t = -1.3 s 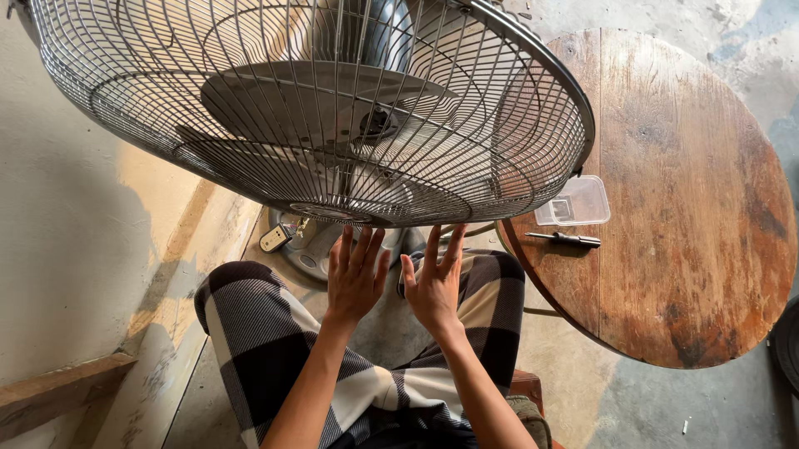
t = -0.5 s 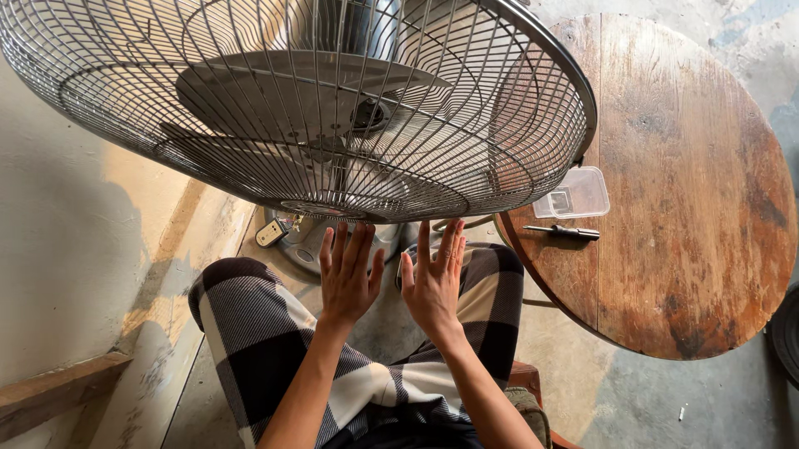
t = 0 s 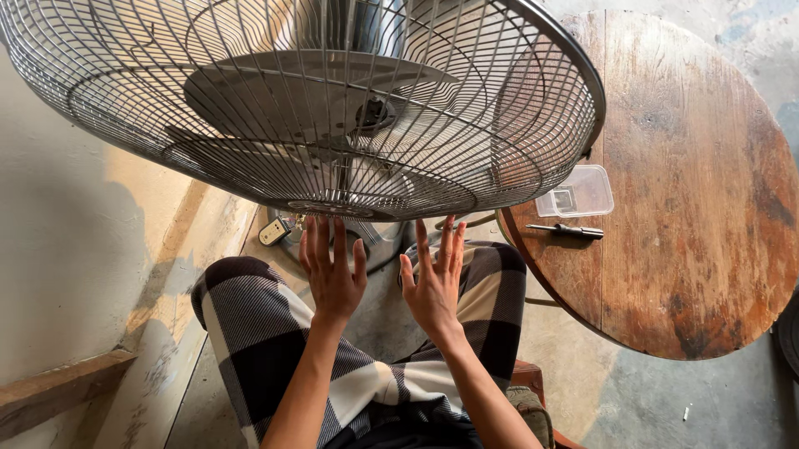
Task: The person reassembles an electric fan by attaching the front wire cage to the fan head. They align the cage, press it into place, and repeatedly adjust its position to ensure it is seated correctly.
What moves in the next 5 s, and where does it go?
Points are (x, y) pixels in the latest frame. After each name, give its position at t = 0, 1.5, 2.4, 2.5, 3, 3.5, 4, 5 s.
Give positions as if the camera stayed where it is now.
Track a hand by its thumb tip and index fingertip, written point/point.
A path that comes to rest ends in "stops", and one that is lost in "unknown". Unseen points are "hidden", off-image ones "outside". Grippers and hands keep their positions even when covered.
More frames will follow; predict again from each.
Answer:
pedestal fan with round wire cage: (327, 110) (373, 107) (394, 100) (397, 103) (401, 106) (406, 117) (409, 132) (410, 129)
left hand: (360, 245)/(338, 219) (423, 47)/outside (383, 90)/outside (376, 93)/outside (372, 87)/outside (383, 106)/(315, 9) (396, 121)/(330, 23) (384, 117)/(322, 25)
right hand: (403, 257)/(420, 223) (440, 142)/(499, 56) (565, 62)/outside (561, 60)/outside (548, 40)/outside (569, 22)/outside outside/(546, 25) outside/(546, 33)

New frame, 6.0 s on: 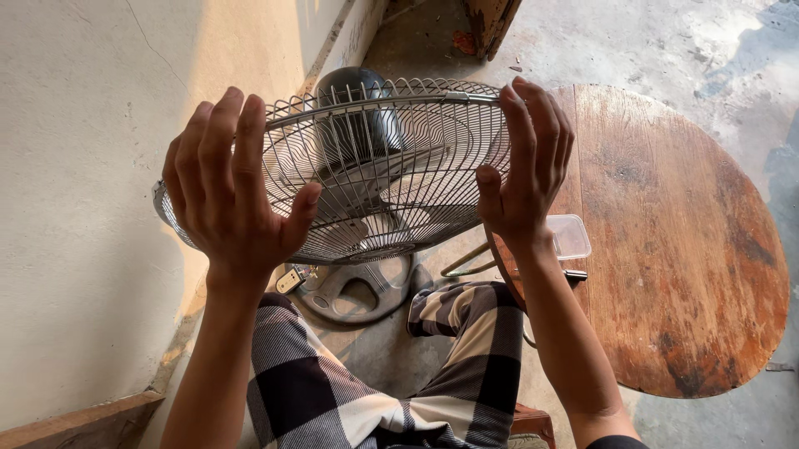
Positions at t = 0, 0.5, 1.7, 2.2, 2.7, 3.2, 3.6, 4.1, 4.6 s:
pedestal fan with round wire cage: (360, 175) (358, 173) (350, 170) (350, 175) (344, 171) (336, 168) (338, 161) (333, 158) (330, 153)
left hand: (311, 181)/(256, 104) (280, 194)/(233, 126) (266, 224)/(221, 193) (312, 236)/(298, 198) (353, 222)/(328, 187) (344, 245)/(332, 218) (352, 251)/(337, 234) (351, 258)/(329, 245) (341, 262)/(326, 248)
right hand: (486, 164)/(507, 96) (489, 174)/(514, 113) (450, 229)/(482, 200) (546, 169)/(559, 111) (545, 144)/(524, 110) (539, 167)/(542, 111) (521, 184)/(557, 130) (490, 207)/(532, 170) (462, 226)/(495, 199)

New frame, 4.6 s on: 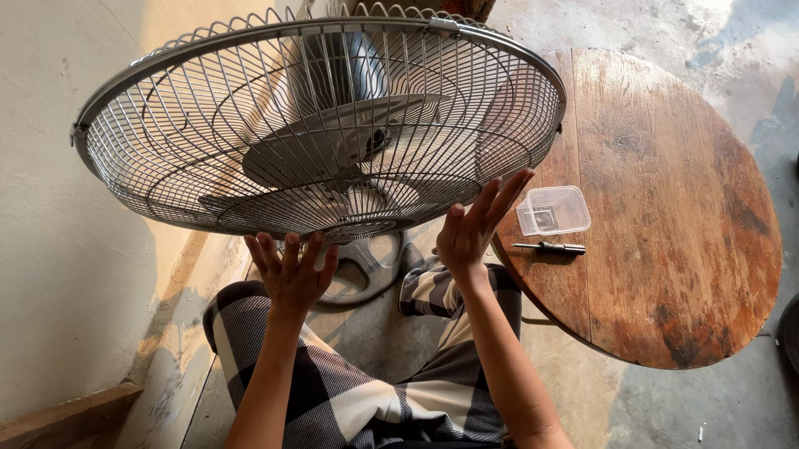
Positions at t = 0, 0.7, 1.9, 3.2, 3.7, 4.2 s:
pedestal fan with round wire cage: (322, 131) (325, 130) (331, 132) (370, 155) (365, 156) (379, 154)
left hand: (335, 247)/(319, 232) (330, 253)/(317, 239) (332, 258)/(325, 244) (293, 124)/(237, 43) (274, 123)/(243, 89) (277, 177)/(227, 112)
right hand: (462, 209)/(498, 181) (422, 227)/(463, 204) (398, 248)/(427, 211) (508, 108)/(550, 23) (509, 101)/(509, 37) (534, 110)/(547, 29)

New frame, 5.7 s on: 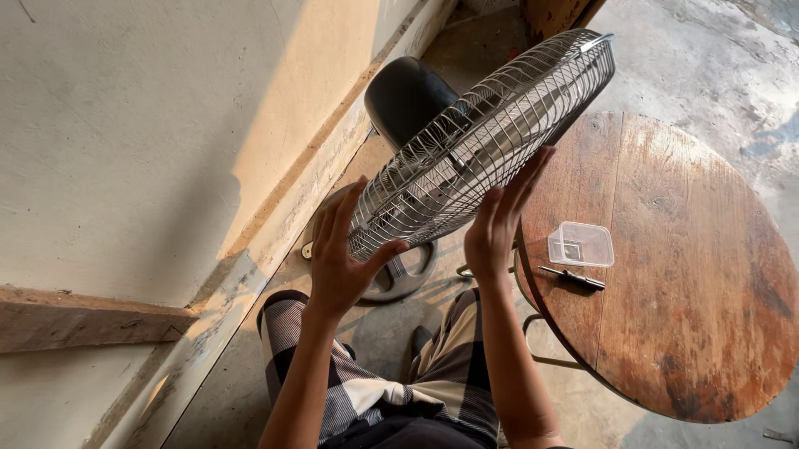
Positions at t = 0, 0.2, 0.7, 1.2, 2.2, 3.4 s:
pedestal fan with round wire cage: (474, 147) (474, 154) (454, 156) (436, 160) stops
left hand: (408, 251)/(362, 184) (405, 256)/(346, 186) (360, 218)/(302, 190) (375, 227)/(345, 189) (410, 349)/(418, 296) (401, 354)/(405, 303)
right hand: (502, 191)/(543, 150) (472, 208)/(519, 169) (437, 233)/(471, 192) (423, 257)/(447, 212) (464, 346)/(480, 295) (449, 356)/(461, 306)

